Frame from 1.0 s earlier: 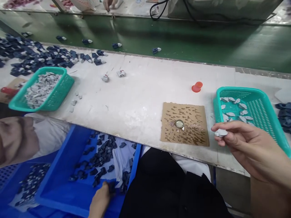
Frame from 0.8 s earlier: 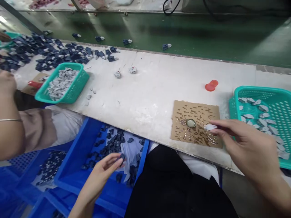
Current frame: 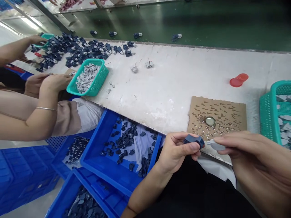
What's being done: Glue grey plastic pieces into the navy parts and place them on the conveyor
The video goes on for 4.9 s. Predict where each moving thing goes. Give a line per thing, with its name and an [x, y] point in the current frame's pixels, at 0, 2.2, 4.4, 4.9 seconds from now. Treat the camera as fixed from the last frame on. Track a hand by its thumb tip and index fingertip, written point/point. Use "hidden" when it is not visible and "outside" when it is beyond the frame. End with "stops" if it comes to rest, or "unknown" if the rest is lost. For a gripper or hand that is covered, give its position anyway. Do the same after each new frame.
grey plastic piece: [216, 145] [174, 22] stops
navy plastic part: [195, 142] [169, 22] stops
grey plastic piece: hidden [264, 129] [222, 148] [232, 135]
navy plastic part: hidden hidden [210, 144] [213, 130]
left hand: [204, 147]/[200, 143] [152, 158]/[148, 156] [209, 148]/[225, 146] [225, 152]/[217, 109]
right hand: [226, 150]/[212, 147] outside/[276, 127] [234, 147]/[228, 142] [241, 137]/[247, 132]

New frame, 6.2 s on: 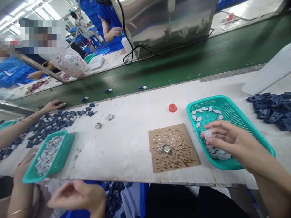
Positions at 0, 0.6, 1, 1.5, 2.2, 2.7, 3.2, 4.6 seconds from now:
grey plastic piece: [208, 134] [181, 148] [166, 154] [162, 157] [153, 187] [154, 173] [151, 78] [120, 91]
navy plastic part: hidden hidden [119, 210] [148, 180] [152, 186] [156, 170] [148, 82] [117, 93]
left hand: [82, 172]/[85, 163] outside [117, 207]/[123, 200] [139, 193]/[142, 178] [150, 196]/[137, 207] [151, 181]/[150, 186] [150, 79]/[148, 79] outside
right hand: [206, 137]/[202, 128] [186, 147]/[182, 139] [170, 152]/[172, 149] [173, 151]/[167, 153] [157, 188]/[154, 180] [156, 169]/[148, 171] [206, 137]/[203, 125] [179, 149]/[178, 144]

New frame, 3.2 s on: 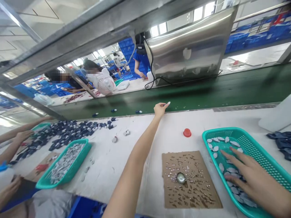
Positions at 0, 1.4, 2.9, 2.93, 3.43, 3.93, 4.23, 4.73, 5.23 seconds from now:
grey plastic piece: [169, 104] [142, 111] stops
navy plastic part: [165, 105] [140, 113] stops
grey plastic piece: hidden [197, 178] hidden hidden hidden [181, 214] [176, 193] [170, 98] [167, 102]
navy plastic part: hidden hidden [148, 199] [151, 200] outside [170, 217] [171, 194] [166, 99] [165, 104]
left hand: [168, 104]/[166, 104] outside [159, 205]/[153, 185] [164, 207]/[154, 183] outside/[160, 212] outside [178, 213]/[170, 211] [168, 102]/[169, 99] [141, 142]/[137, 134]
right hand: [227, 170]/[221, 156] [198, 178]/[196, 172] unknown

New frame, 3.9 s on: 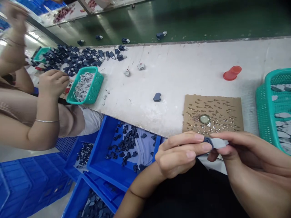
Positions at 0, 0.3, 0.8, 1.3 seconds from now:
grey plastic piece: [219, 143] [224, 125] outside [218, 3]
navy plastic part: [207, 143] [215, 125] outside [212, 8]
left hand: [203, 157]/[191, 155] [204, 140]/[213, 139] [212, 14]/[216, 7] [158, 75]/[152, 65]
right hand: [221, 142]/[214, 137] [215, 124]/[210, 125] [288, 103]/[272, 98] [273, 105]/[269, 106]

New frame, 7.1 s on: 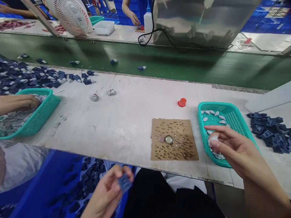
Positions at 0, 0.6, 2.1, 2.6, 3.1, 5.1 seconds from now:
grey plastic piece: [213, 140] [192, 150] hidden hidden [172, 157] [150, 68]
navy plastic part: [124, 182] [168, 159] [165, 159] [168, 166] [165, 159] [146, 69]
left hand: [120, 184]/[118, 179] [165, 168]/[159, 155] [149, 164]/[147, 155] [149, 170]/[149, 160] [162, 159]/[166, 153] [113, 212]/[108, 205]
right hand: [210, 142]/[206, 131] [186, 157]/[180, 146] unknown

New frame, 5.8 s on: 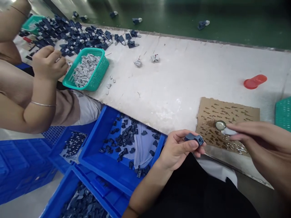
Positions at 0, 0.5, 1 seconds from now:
grey plastic piece: [229, 131] [220, 144] [233, 36]
navy plastic part: [194, 140] [205, 142] [223, 35]
left hand: [201, 143]/[199, 142] [224, 151]/[212, 141] [230, 38]/[219, 36]
right hand: [236, 136]/[229, 130] [226, 154]/[219, 141] outside

